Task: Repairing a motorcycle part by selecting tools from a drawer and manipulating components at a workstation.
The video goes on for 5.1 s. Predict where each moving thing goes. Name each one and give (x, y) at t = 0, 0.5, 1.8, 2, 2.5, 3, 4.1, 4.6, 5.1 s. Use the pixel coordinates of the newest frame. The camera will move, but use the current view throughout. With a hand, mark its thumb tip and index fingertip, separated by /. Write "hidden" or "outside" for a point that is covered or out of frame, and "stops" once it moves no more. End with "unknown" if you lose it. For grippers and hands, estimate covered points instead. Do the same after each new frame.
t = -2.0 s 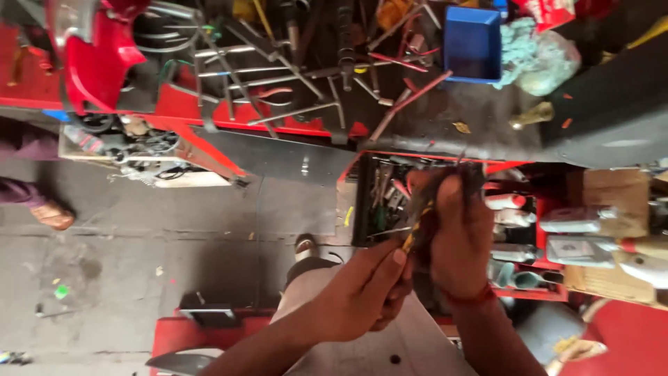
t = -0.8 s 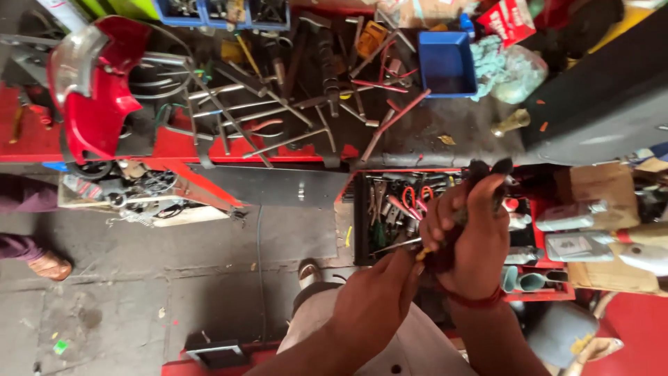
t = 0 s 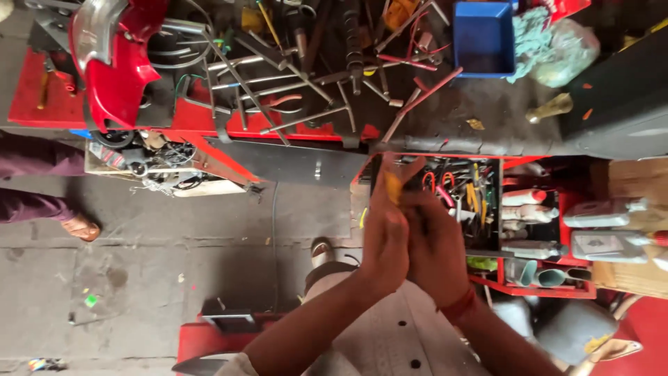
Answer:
dark cleaning rag: (415, 214) (410, 259) (517, 287) (492, 272) (469, 251) (446, 229) (390, 214) (402, 194) (408, 184)
short yellow screwdriver with green handle: (392, 193) (372, 211) (394, 191) (399, 206) stops
red-handled pliers: (273, 103) (273, 103) (273, 103) (273, 103) (273, 101) (272, 99) (395, 178) (401, 187) (362, 202)
left hand: (376, 209)/(401, 170) (392, 240)/(440, 224) (402, 201)/(391, 193) (366, 199)/(363, 197) (283, 129)/(279, 107) (283, 102)/(286, 98) (371, 197)/(374, 204) (384, 217)/(378, 208) (334, 193)/(357, 217)
right hand: (403, 210)/(395, 203) (403, 236)/(417, 219) (525, 290)/(520, 277) (496, 278)/(493, 257) unknown

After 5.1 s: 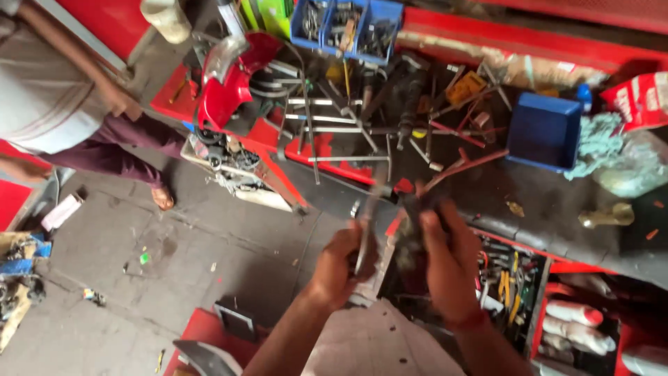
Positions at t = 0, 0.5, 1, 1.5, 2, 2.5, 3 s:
dark cleaning rag: (416, 230) (425, 199) (401, 197) (417, 228) (415, 280) (447, 302) (484, 361)
red-handled pliers: (367, 232) (355, 218) (379, 227) (402, 240) (448, 253) (479, 273) (481, 277)
left hand: (349, 217)/(363, 247) (343, 218)/(373, 246) (373, 240)/(380, 261) (395, 259)/(407, 266) (420, 280)/(415, 281) (402, 267)/(408, 284) (434, 269)/(446, 286)
right hand: (425, 214)/(410, 204) (412, 177)/(412, 188) (402, 189)/(422, 165) (418, 227)/(406, 236) (441, 286)/(442, 261) (453, 300)/(445, 295) (483, 351)/(484, 343)

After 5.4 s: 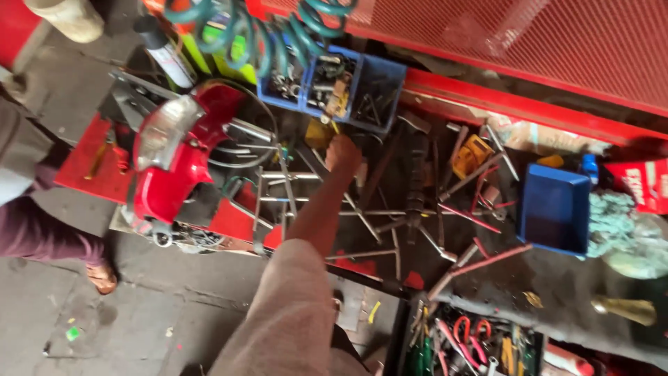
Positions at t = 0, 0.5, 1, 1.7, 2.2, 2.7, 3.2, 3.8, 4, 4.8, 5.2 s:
long yellow screwdriver with green handle: (338, 136) (431, 336) outside outside outside outside outside outside outside (419, 358) (413, 344)
left hand: (354, 149)/(341, 145) outside outside outside outside outside outside outside outside outside outside/(399, 357)

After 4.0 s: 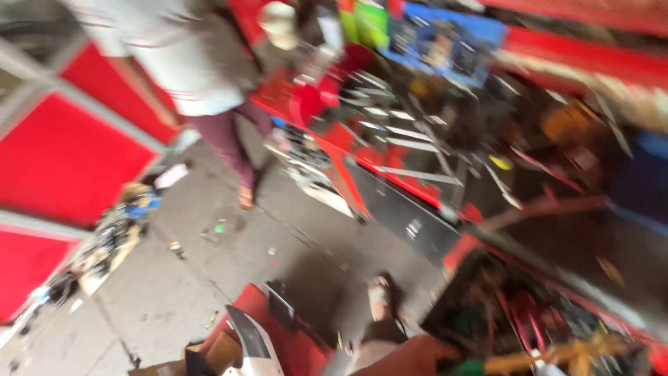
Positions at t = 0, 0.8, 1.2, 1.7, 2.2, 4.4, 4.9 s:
dark cleaning rag: (559, 317) (491, 286) (473, 269) (450, 275) (456, 266) hidden hidden
long yellow screwdriver with green handle: (527, 361) (450, 206) (452, 215) (426, 204) (449, 223) outside outside
left hand: (456, 375)/(448, 369) (433, 249)/(449, 271) (459, 247)/(435, 226) (432, 251)/(435, 231) (449, 237)/(464, 252) (544, 357)/(537, 348) (539, 366)/(547, 348)

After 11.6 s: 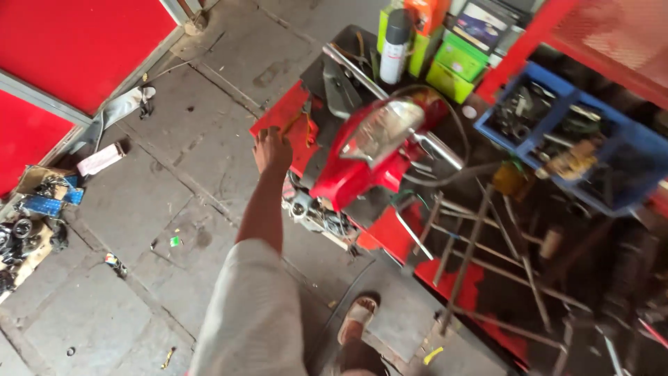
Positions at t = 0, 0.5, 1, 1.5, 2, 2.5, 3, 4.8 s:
yellow-handled pliers: (299, 119) (299, 114) (347, 133) outside outside outside outside hidden
left hand: (286, 136)/(278, 128) (289, 119)/(281, 106) (324, 148)/(328, 141) outside outside outside outside unknown

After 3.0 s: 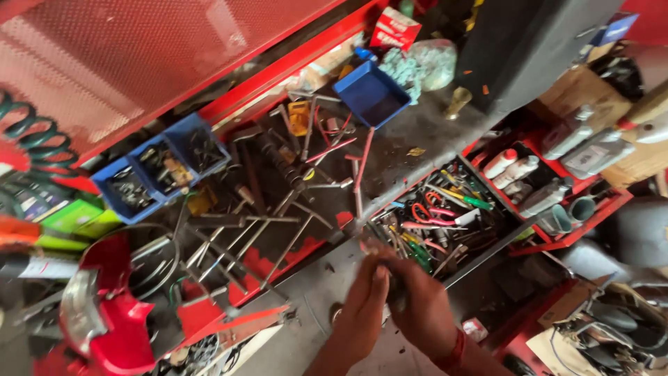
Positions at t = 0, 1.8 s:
right hand: (388, 283)/(394, 261) (608, 287)/(562, 260)

